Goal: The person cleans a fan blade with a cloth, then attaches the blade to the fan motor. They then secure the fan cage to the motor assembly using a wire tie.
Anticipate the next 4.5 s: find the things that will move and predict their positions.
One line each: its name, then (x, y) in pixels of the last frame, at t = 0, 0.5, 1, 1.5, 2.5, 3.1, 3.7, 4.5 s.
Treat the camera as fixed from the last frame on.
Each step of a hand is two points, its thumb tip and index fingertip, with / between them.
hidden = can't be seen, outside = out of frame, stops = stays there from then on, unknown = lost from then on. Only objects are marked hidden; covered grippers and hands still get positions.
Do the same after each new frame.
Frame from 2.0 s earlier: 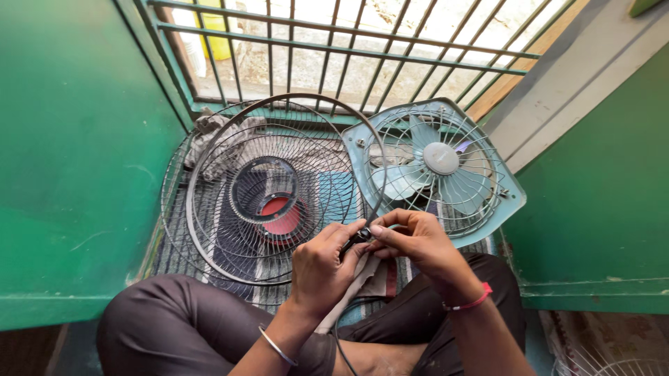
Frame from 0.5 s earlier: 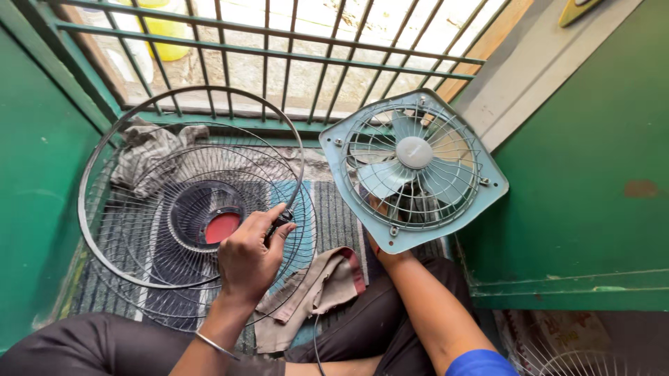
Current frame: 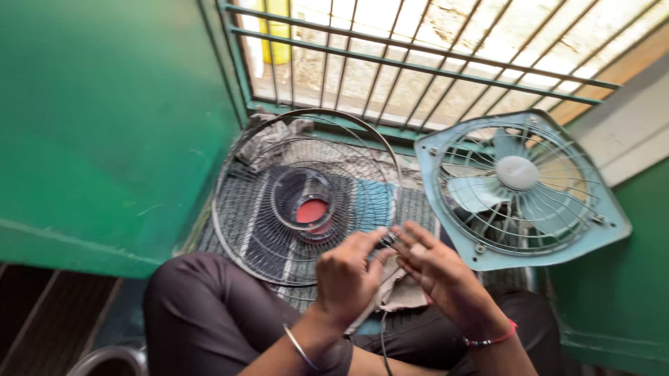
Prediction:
black fan guard rim ring: (306, 196) (290, 183) (246, 115) (232, 130) (318, 217) (310, 230) (320, 229) (321, 230)
wire fan grille with open center ring: (302, 198) (302, 198) (307, 215) (312, 228) (448, 117) (311, 191) (318, 197) (320, 200)
left hand: (390, 251)/(383, 229) (320, 198)/(320, 179) (220, 155)/(220, 132) (201, 170)/(206, 145) (376, 289)/(376, 271) (221, 217)/(216, 227) (240, 205)/(239, 213) (245, 215)/(242, 222)
right hand: (419, 256)/(408, 232) (347, 269)/(341, 239) (315, 314)/(332, 291) (335, 303)/(334, 294) (609, 223)/(594, 222) (409, 215)/(398, 210) (403, 233)/(396, 224) (405, 245)/(412, 226)

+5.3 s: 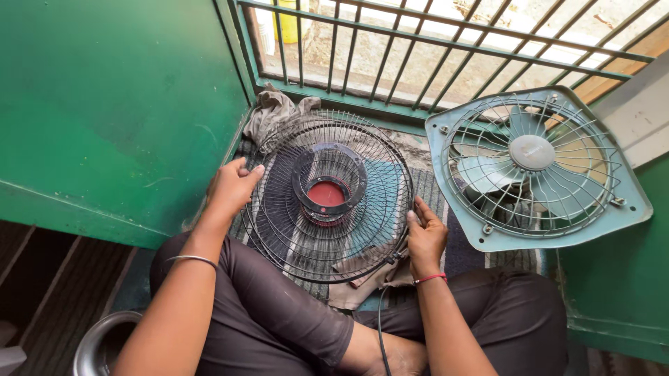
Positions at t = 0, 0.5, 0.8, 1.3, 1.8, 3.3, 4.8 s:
wire fan grille with open center ring: (329, 180) (331, 184) (333, 187) (338, 188) (339, 188) (340, 189) (333, 174)
left hand: (260, 170)/(241, 162) (254, 172)/(246, 175) (253, 179)/(246, 194) (243, 184)/(243, 188) (241, 169)/(235, 180) (252, 158)/(257, 164) (250, 165)/(250, 169)
right hand: (408, 212)/(417, 196) (412, 214)/(419, 198) (414, 217)/(422, 201) (419, 215)/(423, 201) (418, 212)/(422, 198) (350, 113)/(357, 130) (275, 194)/(292, 144)

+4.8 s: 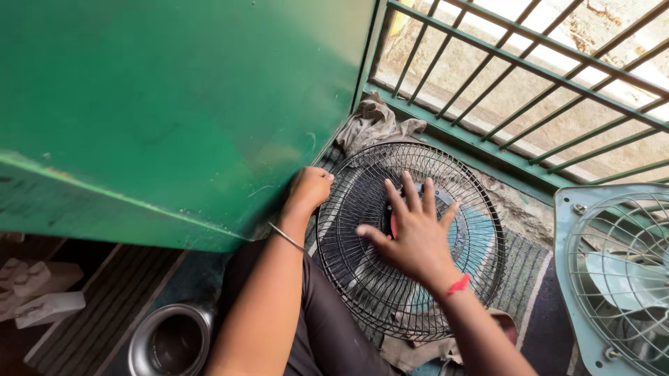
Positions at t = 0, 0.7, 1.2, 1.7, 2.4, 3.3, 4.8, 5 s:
black fan guard rim ring: (410, 240) (409, 233) (415, 232) (413, 229) (417, 224) (430, 226) (432, 232) (431, 232)
wire fan grille with open center ring: (420, 219) (417, 215) (428, 215) (428, 214) (429, 208) (444, 206) (445, 214) (445, 214)
wire fan grille with red center cap: (406, 227) (406, 227) (406, 227) (410, 233) (414, 230) (430, 234) stops
left hand: (331, 177)/(328, 179) (312, 213)/(315, 212) (319, 225)/(323, 215) (327, 204)/(335, 185) (323, 221)/(328, 203) (362, 268)/(348, 248) (421, 310)/(409, 311) (398, 299)/(402, 305)
right hand: (361, 228)/(393, 179) (383, 221)/(417, 192) (464, 243)/(491, 229) (487, 296)/(479, 294) (481, 298)/(470, 296) (497, 295)/(490, 294) (466, 313)/(469, 312) (468, 314)/(472, 314)

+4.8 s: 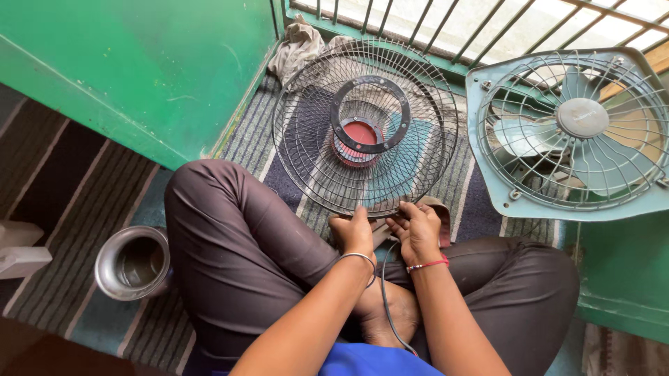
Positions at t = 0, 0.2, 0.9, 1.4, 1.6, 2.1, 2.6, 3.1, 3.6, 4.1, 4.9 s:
black fan guard rim ring: (362, 136) (362, 138) (367, 139) (367, 135) (367, 134) (369, 132) (370, 134) (371, 136) (374, 127) (373, 130) (375, 139)
wire fan grille with open center ring: (370, 115) (371, 117) (375, 119) (382, 111) (380, 110) (378, 107) (381, 109) (383, 109) (383, 96) (391, 105) (389, 106)
wire fan grille with red center cap: (358, 141) (358, 143) (361, 146) (363, 142) (363, 141) (366, 141) (368, 144) (370, 143) (375, 135) (373, 141) (373, 145)
left hand: (363, 208)/(354, 213) (344, 206)/(349, 211) (347, 208)/(355, 213) (339, 198)/(344, 202) (344, 201)/(346, 201) (345, 200)/(345, 203) (347, 198)/(349, 202) (364, 214)/(347, 214) (373, 206)/(360, 210) (375, 212)/(359, 215) (335, 199)/(332, 208)
right hand: (404, 204)/(408, 203) (407, 204)/(411, 204) (403, 210)/(408, 209) (399, 211)/(403, 208) (393, 209)/(394, 207) (390, 210)/(398, 203) (391, 207)/(398, 203) (375, 226)/(378, 217) (385, 205)/(386, 201) (386, 213)/(384, 218) (387, 215)/(395, 222)

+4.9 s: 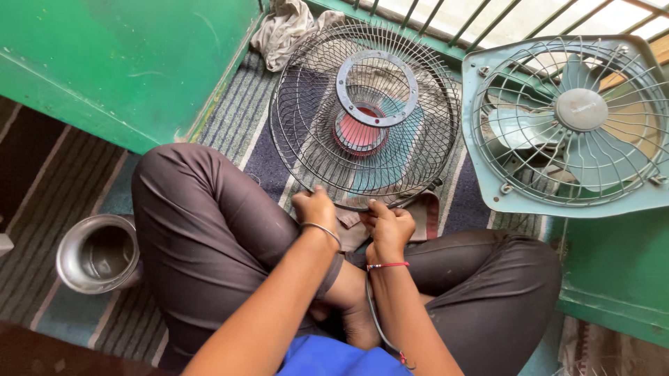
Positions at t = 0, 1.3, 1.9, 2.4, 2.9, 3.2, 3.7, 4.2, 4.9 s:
black fan guard rim ring: (364, 123) (378, 126) (381, 126) (382, 131) (372, 126) (356, 126) (340, 145) (342, 143) (334, 132)
wire fan grille with open center ring: (377, 89) (396, 87) (402, 86) (386, 85) (386, 85) (386, 85) (355, 117) (348, 120) (344, 117)
wire fan grille with red center cap: (361, 129) (373, 132) (376, 131) (328, 117) stops
left hand: (321, 186)/(318, 195) (338, 195)/(342, 197) (322, 174)/(330, 182) (326, 181)/(312, 184) (288, 117)/(284, 117) (268, 117)/(265, 123) (262, 112)/(269, 99) (259, 105)/(266, 99) (250, 93)/(254, 100)
right hand: (374, 203)/(382, 210) (358, 196)/(355, 199) (376, 197)/(370, 196) (372, 206)/(364, 207) (334, 128)/(359, 104) (301, 132)/(344, 84) (296, 155)/(314, 97) (288, 159)/(302, 95) (288, 163)/(296, 103)

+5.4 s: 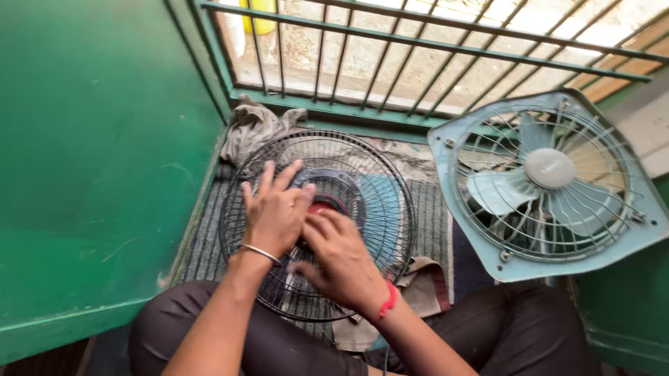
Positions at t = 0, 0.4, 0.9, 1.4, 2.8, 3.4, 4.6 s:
black fan guard rim ring: (318, 227) (319, 223) (320, 228) (315, 232) (312, 239) (320, 231) (320, 220)
wire fan grille with open center ring: (322, 209) (322, 209) (311, 212) (289, 223) (295, 238) (309, 235) (323, 216)
left hand: (313, 189)/(308, 196) (302, 205)/(299, 191) (274, 206)/(290, 177) (350, 167)/(349, 155) (351, 155)/(342, 151) (306, 138)/(301, 148) (382, 304)/(389, 242)
right hand: (299, 263)/(307, 229) (418, 187)/(400, 189) (412, 185)/(398, 193) (401, 197)/(402, 197) (385, 180)/(381, 182) (390, 168)/(375, 170) (423, 238)/(415, 229)

